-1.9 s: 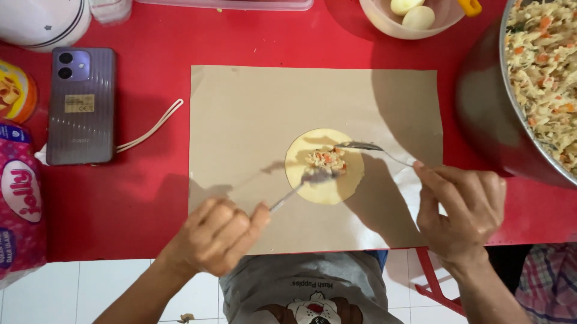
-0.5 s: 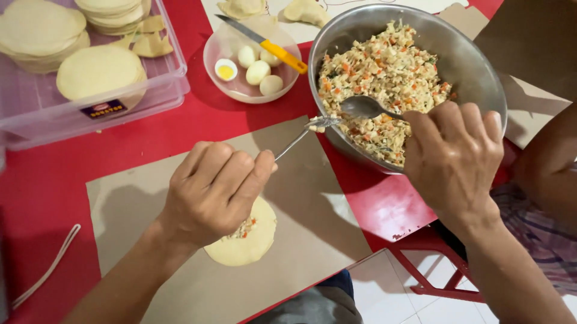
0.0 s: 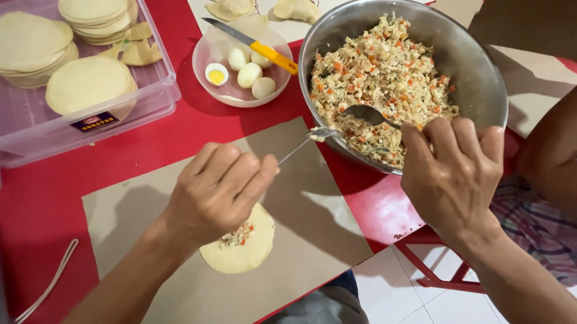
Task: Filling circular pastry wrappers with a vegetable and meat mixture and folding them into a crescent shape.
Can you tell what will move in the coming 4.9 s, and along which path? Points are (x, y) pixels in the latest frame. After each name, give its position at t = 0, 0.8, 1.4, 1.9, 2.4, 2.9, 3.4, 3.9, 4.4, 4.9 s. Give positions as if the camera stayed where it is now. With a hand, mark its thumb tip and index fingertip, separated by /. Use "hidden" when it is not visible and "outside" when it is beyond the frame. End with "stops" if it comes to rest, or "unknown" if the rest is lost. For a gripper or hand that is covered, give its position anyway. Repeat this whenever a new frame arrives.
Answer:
metal spoon with ornate handle: (302, 145) (307, 122) (283, 148) (188, 255) (192, 260) (187, 264) (179, 265) (193, 259) (196, 252) (201, 253)
long plain metal spoon: (389, 122) (389, 145) (429, 118) (286, 208) (260, 214) (270, 204) (267, 221) (278, 220) (279, 231) (284, 228)
left hand: (272, 158)/(266, 163) (278, 142)/(266, 140) (241, 169)/(240, 170) (161, 284)/(157, 286) (165, 289)/(170, 297) (160, 296)/(166, 296) (153, 295)/(159, 298) (173, 286)/(176, 292) (172, 288)/(180, 279) (177, 285)/(185, 282)
right hand: (428, 123)/(412, 135) (423, 144)/(406, 146) (469, 127)/(456, 115) (311, 206)/(299, 201) (287, 203)/(277, 211) (302, 201)/(295, 207) (302, 210)/(286, 218) (322, 208)/(300, 221) (308, 225)/(299, 232) (327, 220)/(300, 230)

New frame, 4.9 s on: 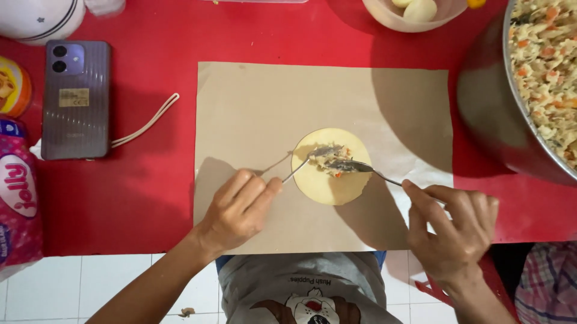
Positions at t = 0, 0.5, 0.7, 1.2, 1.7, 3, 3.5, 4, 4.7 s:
metal spoon with ornate handle: (304, 162) (302, 156) (298, 145) (308, 155) (310, 154) (540, 74) (563, 41) (566, 79) (527, 85)
long plain metal spoon: (382, 176) (376, 179) (397, 176) (392, 181) (404, 176) outside outside outside outside
left hand: (273, 181)/(276, 183) (266, 174)/(273, 176) (261, 170)/(266, 167) (260, 159)/(277, 167) (276, 167)/(277, 169) (498, 70)/(479, 67) (515, 39)/(483, 46) (510, 77)/(493, 75) (469, 87)/(456, 81)
right hand: (436, 190)/(405, 186) (412, 187)/(401, 191) (447, 184)/(424, 189) (417, 190)/(419, 191) (437, 183)/(429, 189) outside outside outside outside

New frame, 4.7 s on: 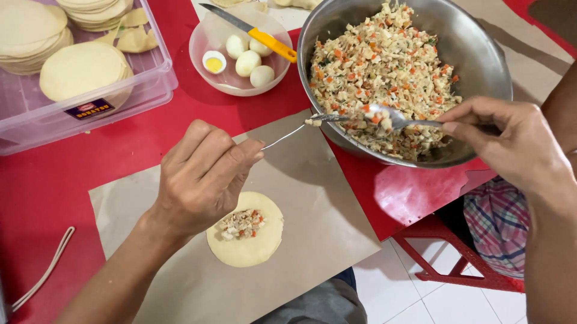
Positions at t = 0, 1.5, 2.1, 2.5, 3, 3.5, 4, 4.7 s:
metal spoon with ornate handle: (298, 130) (222, 239) (191, 231) (204, 234) (203, 229) (214, 231) stops
long plain metal spoon: (420, 122) (284, 195) (295, 204) (290, 214) (301, 203) (285, 213) (279, 218) (295, 213)
left hand: (258, 147)/(252, 144) (187, 267)/(197, 271) (155, 278)/(164, 270) (174, 276)/(180, 269) (176, 267)/(180, 259) (184, 264)/(190, 259) (178, 262)/(185, 254) (180, 264)/(185, 259)
right hand: (449, 134)/(442, 128) (309, 189)/(305, 193) (325, 198)/(315, 205) (333, 205)/(312, 214) (333, 195)/(322, 203) (313, 210)/(308, 218) (308, 215)/(305, 223) (321, 211)/(321, 218)

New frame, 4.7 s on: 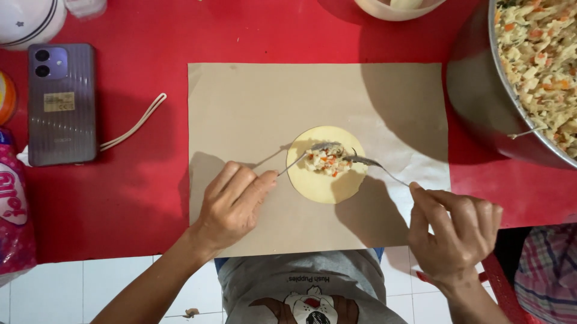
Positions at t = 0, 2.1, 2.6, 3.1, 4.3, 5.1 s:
metal spoon with ornate handle: (302, 157) (532, 108) (532, 108) (532, 108) (554, 55) (568, 29)
long plain metal spoon: (389, 174) (556, 102) (556, 102) (556, 102) outside (569, 111)
brown paper sheet: (319, 157) (319, 157) (314, 143) stops
round pastry wrapper with filling: (326, 165) (326, 165) (323, 151) (327, 146) stops
left hand: (268, 178)/(271, 176) (344, 121)/(351, 112) (306, 87)/(306, 54) (326, 96)/(329, 87) (527, 17)/(563, 28) outside

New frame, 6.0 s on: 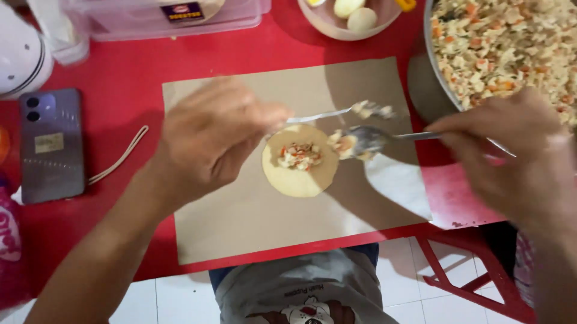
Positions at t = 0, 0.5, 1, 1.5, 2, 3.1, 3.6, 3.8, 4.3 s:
metal spoon with ornate handle: (334, 112) (285, 152) (278, 156) (273, 152) (272, 150) (488, 93) (479, 112) stops
long plain metal spoon: (410, 136) (357, 137) (380, 131) (346, 165) (340, 165) (576, 134) (556, 113) stops
left hand: (268, 125)/(287, 121) (242, 164)/(249, 165) (224, 173)/(240, 171) (233, 167)/(238, 165) (231, 165)/(236, 163) (477, 112)/(463, 117) (297, 39)/(308, 26) (292, 35)/(303, 4) (302, 39)/(322, 4)
right hand: (444, 134)/(434, 130) (399, 125)/(376, 129) (426, 125)/(410, 130) (394, 179)/(380, 177) (382, 177)/(373, 177) outside (363, 191)/(344, 169) (355, 79)/(341, 65) (334, 8)/(324, 6)

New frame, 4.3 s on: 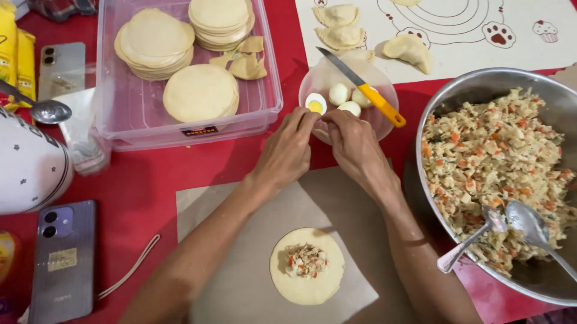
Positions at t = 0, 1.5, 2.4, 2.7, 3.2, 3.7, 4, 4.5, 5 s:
small piece of boiled egg: hidden hidden hidden (313, 127) (312, 126) (314, 123) (313, 123) (313, 122) (302, 257)
left hand: (302, 145)/(320, 120) (232, 220)/(245, 204) (254, 218)/(269, 209) (268, 219)/(282, 211) (289, 209)/(299, 192) (306, 150)/(307, 137) (309, 140)/(309, 125) (288, 151)/(291, 127) (264, 263)/(273, 250)
right hand: (331, 124)/(322, 120) (316, 124)/(331, 136) (309, 137)/(306, 133) (314, 133)/(313, 128) (314, 136)/(313, 127) (317, 131)/(314, 124) (315, 133)/(312, 124) (313, 132)/(315, 121) (308, 268)/(297, 256)

